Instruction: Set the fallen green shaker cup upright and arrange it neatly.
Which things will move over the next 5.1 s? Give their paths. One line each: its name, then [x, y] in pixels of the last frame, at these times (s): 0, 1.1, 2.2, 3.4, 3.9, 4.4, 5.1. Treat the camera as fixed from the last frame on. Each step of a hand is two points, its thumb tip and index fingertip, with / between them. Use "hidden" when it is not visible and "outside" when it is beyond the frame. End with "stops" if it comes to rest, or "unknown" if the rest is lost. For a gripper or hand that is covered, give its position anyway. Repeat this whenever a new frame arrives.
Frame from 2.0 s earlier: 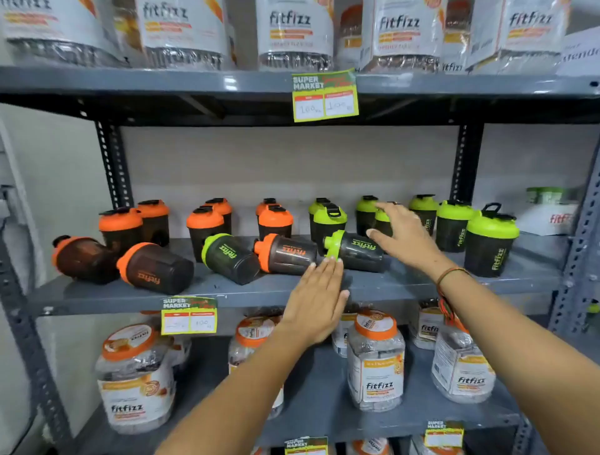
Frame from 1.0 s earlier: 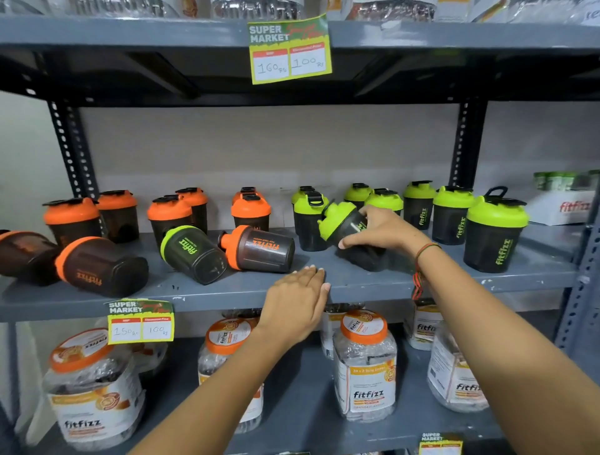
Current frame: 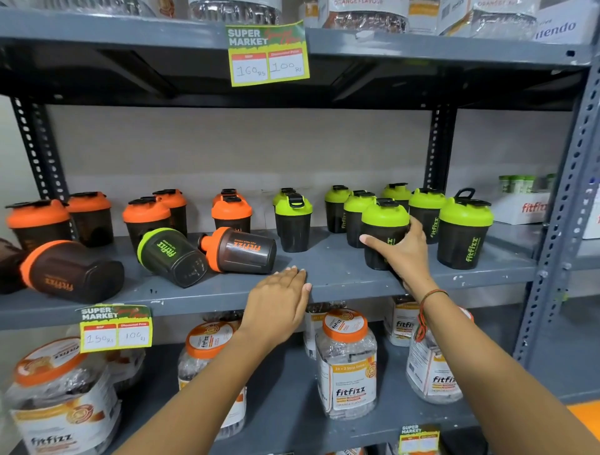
black shaker cup with orange lid: [239, 252] [236, 252] [262, 240] [254, 243] stops
black shaker cup with green lid: [172, 257] [172, 257] [172, 257] [172, 257] [171, 255] [176, 246] [287, 171]
left hand: [306, 286]/[301, 273] [243, 302]/[240, 283] [231, 304]/[229, 282] [171, 298]/[160, 281] [178, 297]/[159, 272] [178, 300]/[159, 273] [179, 301]/[162, 276]
right hand: [362, 236]/[404, 216] [220, 270]/[238, 242] [240, 237]/[275, 217] [185, 197]/[192, 171] [149, 256]/[186, 249] [157, 253]/[187, 238] [262, 176]/[307, 175]

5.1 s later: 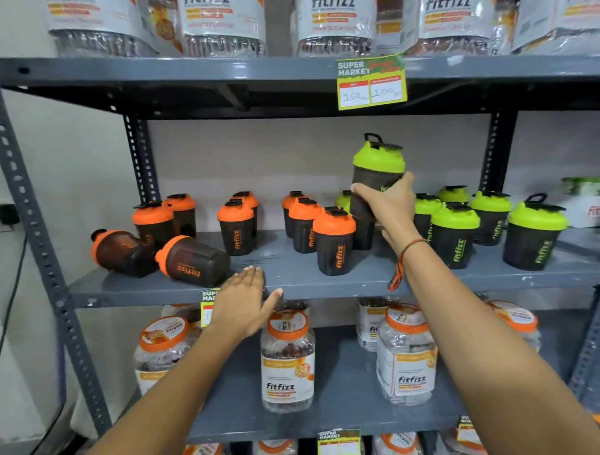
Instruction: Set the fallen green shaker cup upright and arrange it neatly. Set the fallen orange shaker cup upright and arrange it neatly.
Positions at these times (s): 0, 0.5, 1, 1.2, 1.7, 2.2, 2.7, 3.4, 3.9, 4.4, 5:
black shaker cup with green lid: [377, 180] [384, 235] [385, 236] [368, 236] stops
black shaker cup with orange lid: [193, 262] [193, 262] [193, 262] [193, 262] [193, 262] [193, 262] [192, 262] [224, 237] [234, 244] stops
left hand: [278, 288]/[257, 268] [278, 288]/[258, 267] [279, 288]/[259, 267] [280, 284]/[261, 259] [197, 291]/[180, 263] [130, 299]/[108, 277] [130, 292]/[115, 277] stops
right hand: [351, 184]/[388, 182] [360, 240]/[399, 231] [367, 225]/[416, 212] [368, 199]/[406, 181] [265, 206]/[274, 181] [172, 242]/[196, 218] [164, 275]/[190, 255] [200, 235]/[236, 215] [214, 246]/[242, 222] [187, 183]/[223, 158] [107, 253]/[144, 253]

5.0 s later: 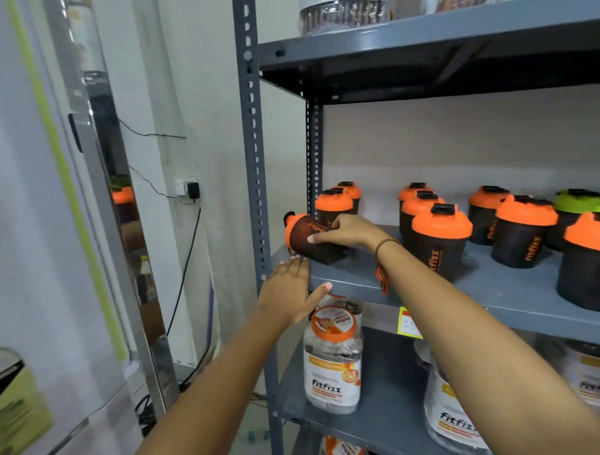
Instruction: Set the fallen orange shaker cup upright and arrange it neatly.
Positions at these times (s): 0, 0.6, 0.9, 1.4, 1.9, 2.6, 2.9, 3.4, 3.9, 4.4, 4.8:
black shaker cup with orange lid: [314, 237] [316, 228] [339, 183] [342, 223] [335, 231] [337, 233] [337, 233] [336, 232] [335, 233] [330, 236] [331, 235]
left hand: [328, 282]/[304, 257] [328, 283]/[304, 257] [329, 283]/[305, 256] [329, 283]/[305, 256] [328, 283]/[306, 257] [331, 282]/[306, 258] [341, 256]/[298, 230] [358, 252]/[312, 240] [356, 250]/[317, 242] [350, 254]/[317, 240] [351, 252]/[316, 240]
right hand: [307, 237]/[332, 241] [309, 239]/[325, 236] [330, 202]/[339, 195] [321, 242]/[345, 225] [311, 250]/[346, 238] [328, 253]/[363, 235] [367, 225]/[388, 197] [416, 258]/[470, 234] [412, 263]/[446, 254] [409, 266]/[438, 254] [409, 266]/[438, 251]

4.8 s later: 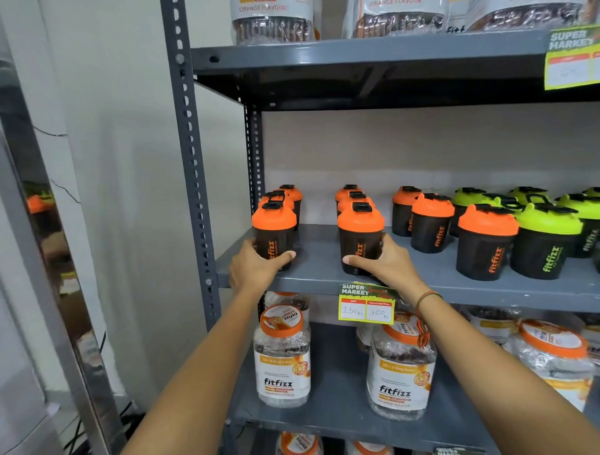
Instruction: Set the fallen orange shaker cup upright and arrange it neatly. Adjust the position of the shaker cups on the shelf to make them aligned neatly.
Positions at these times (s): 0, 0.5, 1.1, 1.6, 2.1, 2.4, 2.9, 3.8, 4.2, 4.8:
black shaker cup with orange lid: [486, 242] [486, 242] [486, 242] [486, 242] [484, 241] [483, 240] [460, 244] stops
left hand: [293, 249]/[261, 241] [293, 250]/[259, 239] [302, 180]/[241, 164] [481, 228]/[429, 195] [523, 267]/[457, 244] [517, 266]/[463, 252] [490, 271]/[449, 254] [491, 277]/[441, 253] [478, 292]/[413, 245] [432, 283]/[415, 263]
right hand: [344, 257]/[368, 243] [343, 257]/[368, 243] [399, 208]/[422, 194] [565, 207]/[575, 199] [522, 251]/[567, 236] [517, 254]/[553, 252] [521, 259]/[560, 256] [520, 259]/[557, 252] [595, 220]/outside [466, 185]/[465, 170]

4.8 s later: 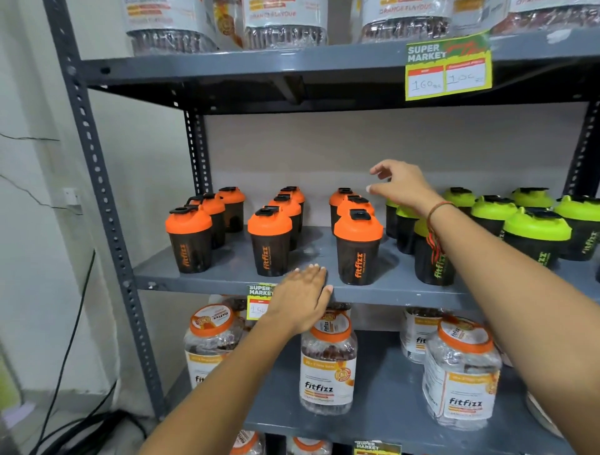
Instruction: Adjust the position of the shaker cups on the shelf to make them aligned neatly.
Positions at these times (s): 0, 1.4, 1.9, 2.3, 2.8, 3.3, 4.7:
black shaker cup with green lid: [534, 239] [534, 239] [534, 239] [534, 239] [534, 239] [534, 239] [541, 250]
left hand: [330, 284]/[323, 264] [329, 285]/[324, 267] [329, 285]/[324, 266] [330, 284]/[325, 265] [381, 298]/[377, 294] [569, 290]/[498, 241] [581, 274]/[516, 262]
right hand: [366, 189]/[371, 174] [345, 212]/[348, 198] [344, 192]/[354, 177] [364, 166]/[369, 156] [526, 170]/[525, 163] outside outside

